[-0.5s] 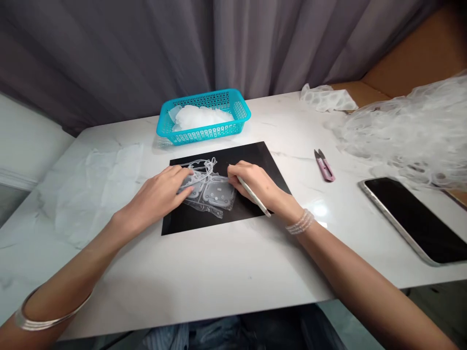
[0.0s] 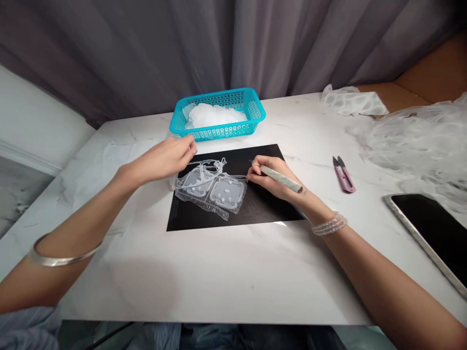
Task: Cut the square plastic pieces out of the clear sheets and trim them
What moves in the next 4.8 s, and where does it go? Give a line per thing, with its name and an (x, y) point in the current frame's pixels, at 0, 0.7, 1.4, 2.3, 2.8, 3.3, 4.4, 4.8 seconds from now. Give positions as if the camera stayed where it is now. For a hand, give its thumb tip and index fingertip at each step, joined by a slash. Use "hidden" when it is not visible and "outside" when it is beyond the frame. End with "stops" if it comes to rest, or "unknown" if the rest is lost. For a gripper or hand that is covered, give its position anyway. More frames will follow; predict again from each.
white craft knife: (277, 177) (293, 178) (321, 167) (262, 234) (275, 240) (274, 239) (264, 241) (258, 253)
clear plastic sheet remnant: (210, 187) (223, 184) (221, 176) (213, 182) (213, 182) (214, 182) (217, 180) (216, 178)
left hand: (198, 149)/(191, 158) (206, 169)/(198, 178) (220, 203)/(232, 188) (224, 229)/(230, 211) (223, 228)/(229, 211) (225, 228)/(231, 213) (223, 232)/(229, 226) (231, 240)/(232, 224)
right hand: (252, 177)/(262, 175) (269, 178)/(276, 176) (279, 138)/(275, 140) (237, 213)/(226, 211) (244, 216)/(233, 213) (242, 217)/(231, 214) (237, 214)/(223, 208) (234, 218)/(221, 211)

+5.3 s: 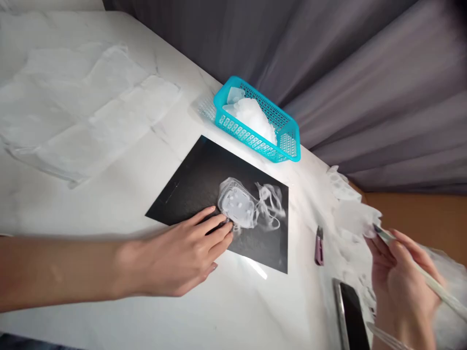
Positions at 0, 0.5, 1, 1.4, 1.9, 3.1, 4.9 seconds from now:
white craft knife: (423, 274) (346, 264) (323, 254) (322, 256) (342, 278) (327, 278) (362, 242)
square translucent plastic piece: (359, 218) (269, 221) (253, 222) (254, 221) (272, 215) (227, 220) (288, 183)
clear plastic sheet remnant: (252, 206) (236, 203) (236, 190) stops
left hand: (218, 261)/(235, 235) (228, 225)/(240, 217) (233, 219)/(247, 215) (231, 218)/(243, 215) (228, 199)/(241, 208) (234, 235)/(244, 204) (227, 226)/(227, 231)
right hand: (384, 232)/(395, 233) (321, 235)/(319, 221) (302, 231)/(303, 216) (302, 230)/(301, 215) (306, 239)/(303, 226) (290, 231)/(296, 251) (309, 188)/(332, 209)

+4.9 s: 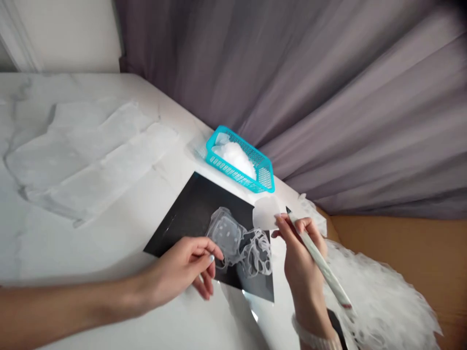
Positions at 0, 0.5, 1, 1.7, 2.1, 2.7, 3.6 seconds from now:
white craft knife: (318, 259) (295, 225) (298, 329) (261, 257) (253, 262) (246, 269) (345, 262)
square translucent plastic piece: (226, 234) (226, 234) (226, 234) (226, 234) (226, 234) (226, 234) (293, 223)
clear plastic sheet remnant: (242, 245) (243, 245) (239, 241) (234, 230) (234, 228) (238, 226) (234, 239)
left hand: (221, 254)/(220, 260) (213, 273)/(227, 273) (214, 252)/(221, 226) (217, 256)/(219, 232) (216, 257)/(218, 230) (211, 258)/(220, 238) (206, 239)/(220, 226)
right hand: (281, 218)/(298, 234) (278, 194)/(271, 203) (269, 267)/(258, 251) (230, 237)/(225, 231) (228, 238)/(220, 231) (228, 238)/(219, 228) (320, 235)/(320, 226)

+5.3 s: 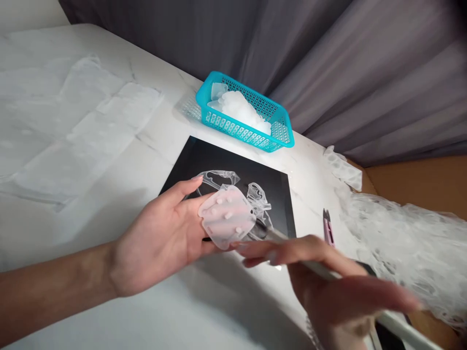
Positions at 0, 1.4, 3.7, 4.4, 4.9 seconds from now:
white craft knife: (336, 280) (371, 222) hidden (336, 310) (216, 223)
square translucent plastic piece: (227, 216) (261, 189) hidden hidden hidden
long clear molded plastic sheet: (98, 141) (98, 141) (81, 131) outside (99, 151)
long clear molded plastic sheet: (47, 112) (47, 112) (47, 112) outside (80, 132)
left hand: (206, 177)/(250, 198) (212, 183)/(232, 195) (57, 173)/(71, 162) unknown
right hand: (406, 287)/(276, 266) (290, 174)/(319, 191) unknown

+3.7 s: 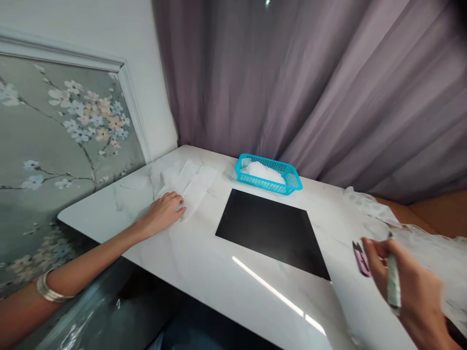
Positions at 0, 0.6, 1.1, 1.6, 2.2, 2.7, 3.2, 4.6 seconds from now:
white craft knife: hidden (302, 239) (255, 213) (227, 219) (245, 198) (392, 138) (341, 195) hidden
long clear molded plastic sheet: (191, 190) (184, 180) (215, 193) (217, 190) (225, 192) (291, 195) (276, 260) hidden
long clear molded plastic sheet: (172, 179) (170, 184) (198, 190) (203, 191) (210, 188) (228, 188) (235, 244) hidden
left hand: (183, 207)/(184, 204) (185, 170)/(185, 160) (224, 161)/(224, 151) (229, 165)/(229, 158) unknown

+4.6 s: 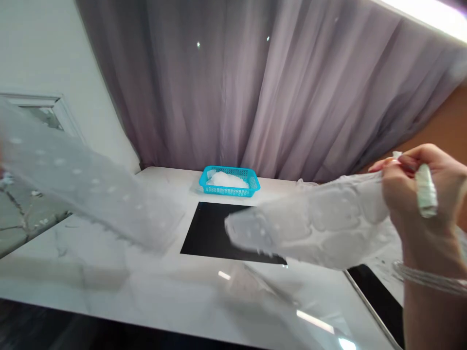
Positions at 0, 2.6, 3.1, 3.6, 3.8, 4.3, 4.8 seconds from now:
white craft knife: hidden (286, 229) (329, 219) (273, 200) (284, 210) (265, 231) (257, 239)
long clear molded plastic sheet: hidden (226, 228) (238, 239) (223, 245) (219, 247) (216, 252) (213, 253)

